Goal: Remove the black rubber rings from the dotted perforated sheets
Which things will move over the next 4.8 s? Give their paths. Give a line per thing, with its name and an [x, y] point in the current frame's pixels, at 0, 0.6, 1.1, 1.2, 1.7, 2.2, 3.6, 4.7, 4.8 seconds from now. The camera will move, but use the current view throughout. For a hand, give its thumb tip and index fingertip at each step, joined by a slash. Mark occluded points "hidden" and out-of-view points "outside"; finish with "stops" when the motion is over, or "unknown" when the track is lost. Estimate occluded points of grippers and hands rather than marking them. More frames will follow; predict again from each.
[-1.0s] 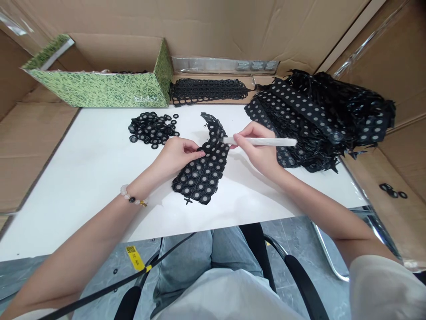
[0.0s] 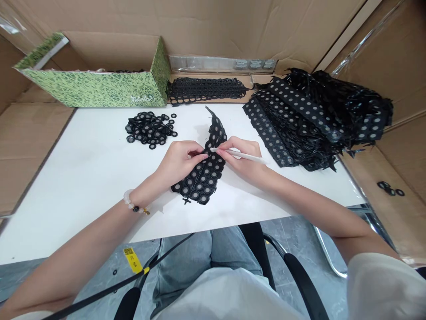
black dotted perforated rubber sheet: [207, 164] [207, 163] [206, 163] [205, 163] [206, 163] [200, 163] stops
white pen-shaped tool: [240, 155] [239, 158] [242, 150] [242, 151] [237, 153] [241, 146] [238, 152] [247, 139] [246, 140]
left hand: [209, 156]/[204, 162] [210, 159]/[203, 163] [210, 158]/[203, 162] [210, 157]/[204, 162] [210, 157]/[203, 163] [210, 163]/[205, 154] [206, 155]/[198, 143] [211, 156]/[209, 147] [212, 156]/[210, 147]
right hand: [217, 152]/[220, 156] [216, 155]/[218, 157] [218, 151]/[223, 155] [217, 152]/[222, 156] [216, 151]/[221, 155] [219, 148]/[225, 152] [217, 149]/[223, 154] [224, 136]/[233, 143] [225, 137]/[233, 144]

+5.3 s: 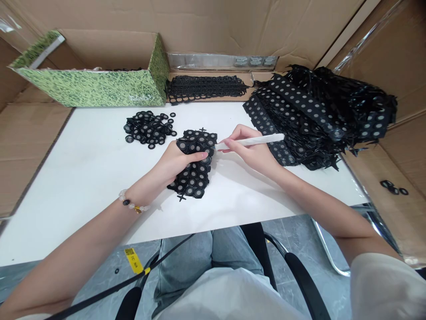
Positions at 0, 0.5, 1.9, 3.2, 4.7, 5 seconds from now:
black dotted perforated rubber sheet: [196, 163] [197, 162] [195, 161] [205, 158] [210, 159] [210, 159]
white pen-shaped tool: [250, 141] [243, 149] [253, 141] [249, 143] [250, 149] [252, 148]
left hand: [210, 155]/[204, 147] [211, 155]/[204, 148] [204, 156]/[198, 146] [206, 151]/[199, 154] [210, 153]/[201, 161] [207, 151]/[197, 162]
right hand: [222, 141]/[231, 147] [214, 150]/[220, 152] [222, 143]/[228, 146] [222, 142]/[225, 145] [220, 147]/[221, 149] [220, 146]/[221, 148]

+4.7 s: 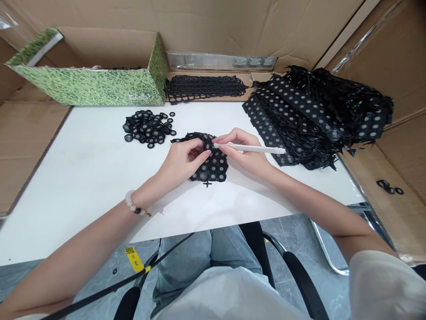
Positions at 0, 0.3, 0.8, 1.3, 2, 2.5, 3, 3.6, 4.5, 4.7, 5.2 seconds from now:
black dotted perforated rubber sheet: [210, 158] [210, 158] [209, 159] [210, 158] [208, 157] [208, 156] [206, 156] [205, 154] [201, 150] stops
white pen-shaped tool: [250, 148] [251, 147] [245, 153] [246, 152] [245, 153] [237, 158] [238, 158] [249, 152] [253, 136] [244, 139] [248, 144]
left hand: [209, 152]/[200, 160] [206, 150]/[196, 162] [207, 153]/[198, 165] [208, 153]/[200, 160] [208, 156]/[193, 164] [209, 157]/[201, 166] [212, 159]/[202, 165] [211, 155]/[200, 163] [201, 142]/[196, 148] [206, 147]/[201, 145] [209, 154]/[203, 151]
right hand: [219, 147]/[221, 148] [220, 146]/[221, 148] [217, 150]/[218, 151] [219, 147]/[219, 148] [216, 153]/[217, 153] [215, 154]/[215, 156] [215, 154]/[214, 154] [218, 148]/[222, 152] [224, 136]/[229, 140] [222, 139]/[226, 144] [218, 146]/[223, 148]

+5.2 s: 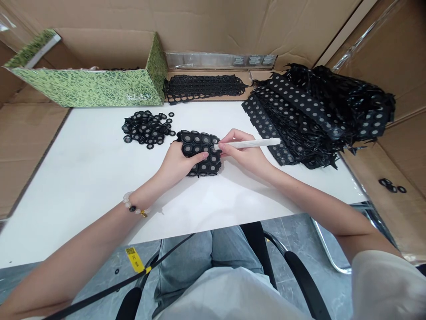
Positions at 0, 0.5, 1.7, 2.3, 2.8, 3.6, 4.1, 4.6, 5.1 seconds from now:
left hand: [209, 154]/[203, 151] [209, 157]/[209, 155] [210, 153]/[204, 147] [210, 153]/[203, 148] [211, 155]/[205, 142] [210, 154]/[205, 143] [209, 154]/[205, 144] [208, 154]/[201, 147] [210, 155]/[205, 146]
right hand: [217, 146]/[223, 148] [216, 149]/[220, 152] [219, 145]/[227, 150] [216, 147]/[222, 152] [225, 135]/[231, 140] [218, 146]/[226, 150] [219, 144]/[226, 147] [218, 144]/[226, 147] [216, 149]/[221, 153]

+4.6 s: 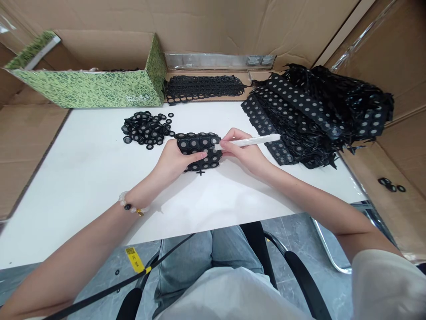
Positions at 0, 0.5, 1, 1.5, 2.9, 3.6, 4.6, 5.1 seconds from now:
black dotted perforated rubber sheet: [200, 150] [200, 150] [201, 150] [205, 152] [207, 151] stops
white pen-shaped tool: [248, 142] [243, 151] [248, 139] [245, 145] [249, 146] [249, 145] [247, 144] [257, 143]
left hand: [208, 155]/[201, 147] [209, 155]/[205, 146] [209, 156]/[202, 151] [210, 158]/[198, 162] [208, 151]/[202, 150] [209, 152]/[204, 151] [210, 154]/[204, 155] [210, 154]/[203, 156]
right hand: [218, 144]/[225, 147] [216, 149]/[221, 153] [221, 142]/[227, 145] [217, 148]/[222, 150] [219, 145]/[223, 149] [219, 145]/[225, 149] [218, 144]/[223, 148] [226, 140]/[229, 144]

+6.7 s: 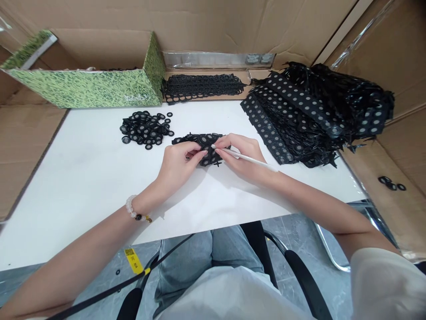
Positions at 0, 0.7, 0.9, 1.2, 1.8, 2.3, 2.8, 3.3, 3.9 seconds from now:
left hand: [205, 152]/[201, 160] [207, 154]/[195, 167] [208, 154]/[198, 168] [208, 154]/[201, 165] [183, 131]/[175, 164] [194, 138]/[176, 166] [206, 149]/[194, 161] [204, 149]/[201, 153] [204, 150]/[203, 156]

